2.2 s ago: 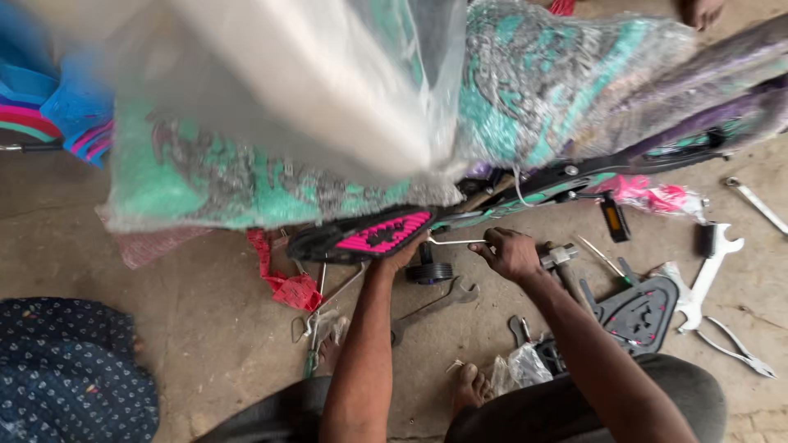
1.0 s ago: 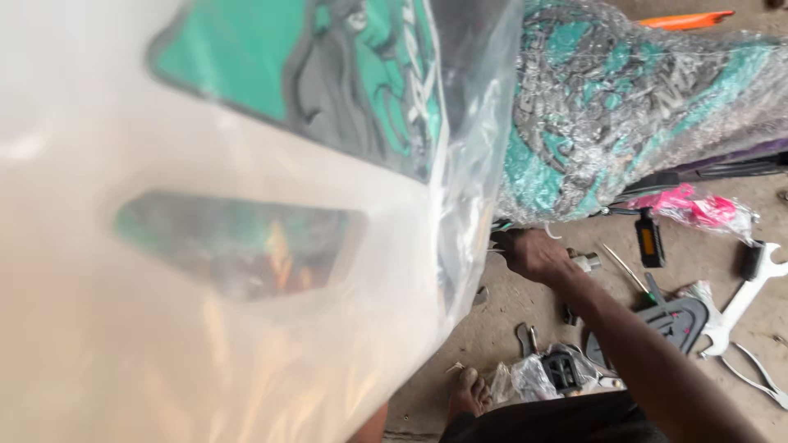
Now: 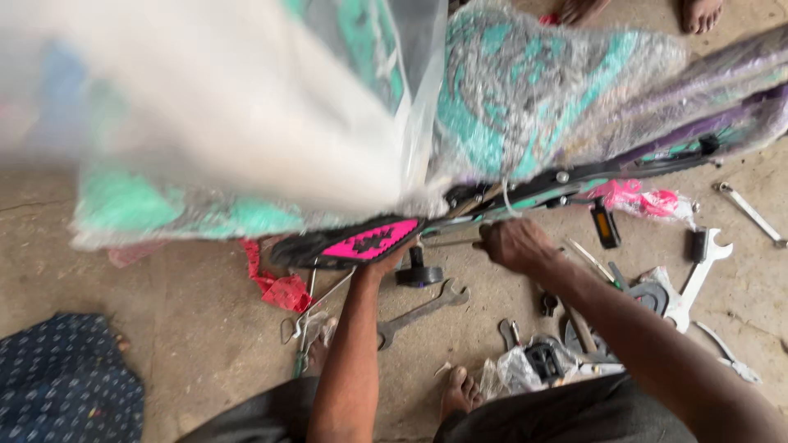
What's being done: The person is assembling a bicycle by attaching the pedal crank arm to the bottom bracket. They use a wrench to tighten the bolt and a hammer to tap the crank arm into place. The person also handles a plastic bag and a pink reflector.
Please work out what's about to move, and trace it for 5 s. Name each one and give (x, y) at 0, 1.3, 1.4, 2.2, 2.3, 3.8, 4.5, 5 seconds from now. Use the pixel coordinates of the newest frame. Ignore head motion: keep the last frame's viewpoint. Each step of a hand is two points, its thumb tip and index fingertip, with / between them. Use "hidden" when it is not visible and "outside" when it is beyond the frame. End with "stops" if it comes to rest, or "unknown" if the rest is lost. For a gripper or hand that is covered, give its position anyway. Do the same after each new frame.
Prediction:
silver ring wrench: (458, 242) (458, 237) (459, 231) (446, 245) (452, 264) (488, 295) stops
black pedal with orange reflector: (603, 225) (603, 225) (603, 225) (603, 225) (603, 225) (603, 225) (609, 215) (530, 246)
purple and teal children's bicycle: (480, 166) (480, 166) (480, 166) (480, 166) (480, 166) (480, 166) (509, 148) (507, 148)
left hand: (417, 238)/(410, 219) (419, 229)/(414, 216) (418, 229)/(411, 215) (416, 290)/(408, 283) (411, 287)/(402, 280) (459, 260)/(462, 248) (506, 151)/(497, 140) (509, 130)/(504, 132)
right hand: (473, 243)/(493, 245) (476, 233)/(490, 234) (476, 230)/(484, 228) (469, 257)/(491, 258) (473, 276)/(493, 274) (469, 337)/(468, 320) (600, 225)/(630, 207) (532, 241)/(539, 230)

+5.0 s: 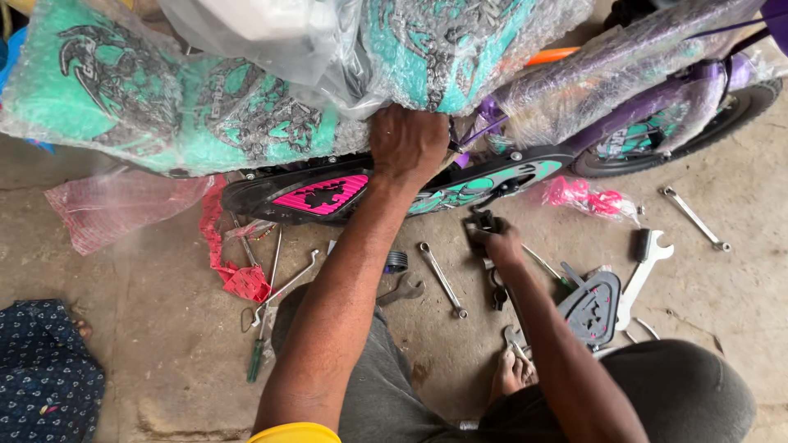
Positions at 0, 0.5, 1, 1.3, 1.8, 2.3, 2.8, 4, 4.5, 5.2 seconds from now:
black pedal with orange reflector: (481, 230) (538, 201) (470, 220) stops
pink bulb horn: (586, 198) (586, 198) (586, 198) (586, 198) (586, 198) (586, 198) (586, 198) (586, 198) (555, 208) (573, 225)
clear plastic bag: (596, 202) (596, 202) (596, 202) (596, 202) (596, 202) (596, 202) (596, 202) (596, 202) (559, 214) (574, 223)
left hand: (433, 111)/(430, 113) (417, 126)/(413, 139) (418, 126)/(417, 125) (424, 132)/(420, 127) (438, 135)/(427, 129) (444, 137)/(426, 119) (442, 148)/(435, 113) (484, 239)/(487, 201) (500, 239)/(497, 183) (535, 274)/(541, 211)
right hand: (482, 225)/(489, 215) (489, 224)/(493, 216) (466, 222)/(483, 220) (463, 231)/(478, 216) (495, 236)/(498, 220) (525, 224)/(529, 208) (543, 240)/(546, 223) (550, 184)/(547, 166) (569, 208)/(564, 204) (659, 230)/(641, 195)

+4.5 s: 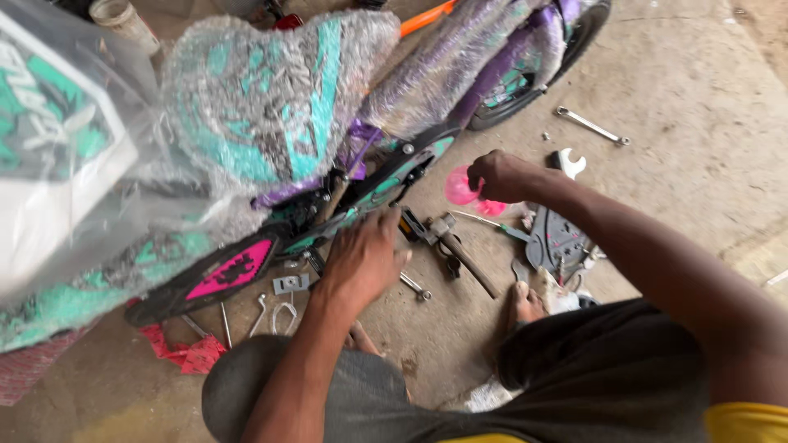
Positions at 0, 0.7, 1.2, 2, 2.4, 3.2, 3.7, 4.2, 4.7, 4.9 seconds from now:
pink bulb horn: (473, 191) (472, 230) (473, 232) (552, 153) (515, 265) (485, 204) (479, 204) (456, 225) (424, 259) (429, 246)
clear plastic bag: (479, 194) (477, 215) (475, 213) (375, 283) (416, 334) stops
red-handled screwdriver: hidden hidden hidden hidden hidden hidden hidden (593, 241) (483, 221) (492, 218)
left hand: (413, 257)/(392, 202) (452, 285)/(435, 222) (445, 256)/(427, 230) (370, 263)/(355, 243) (518, 276)/(493, 224) (486, 202)/(483, 195) (479, 200)/(467, 189) (440, 210)/(438, 201) (407, 241)/(422, 221) (412, 228)/(423, 222)
right hand: (483, 188)/(478, 185) (536, 213)/(516, 177) (523, 201)/(513, 154) (597, 129)/(590, 128) (535, 221)/(542, 208) (587, 239)/(585, 238) (564, 273)/(562, 269) (733, 170)/(721, 157) (500, 191)/(499, 183) (523, 178)/(521, 175)

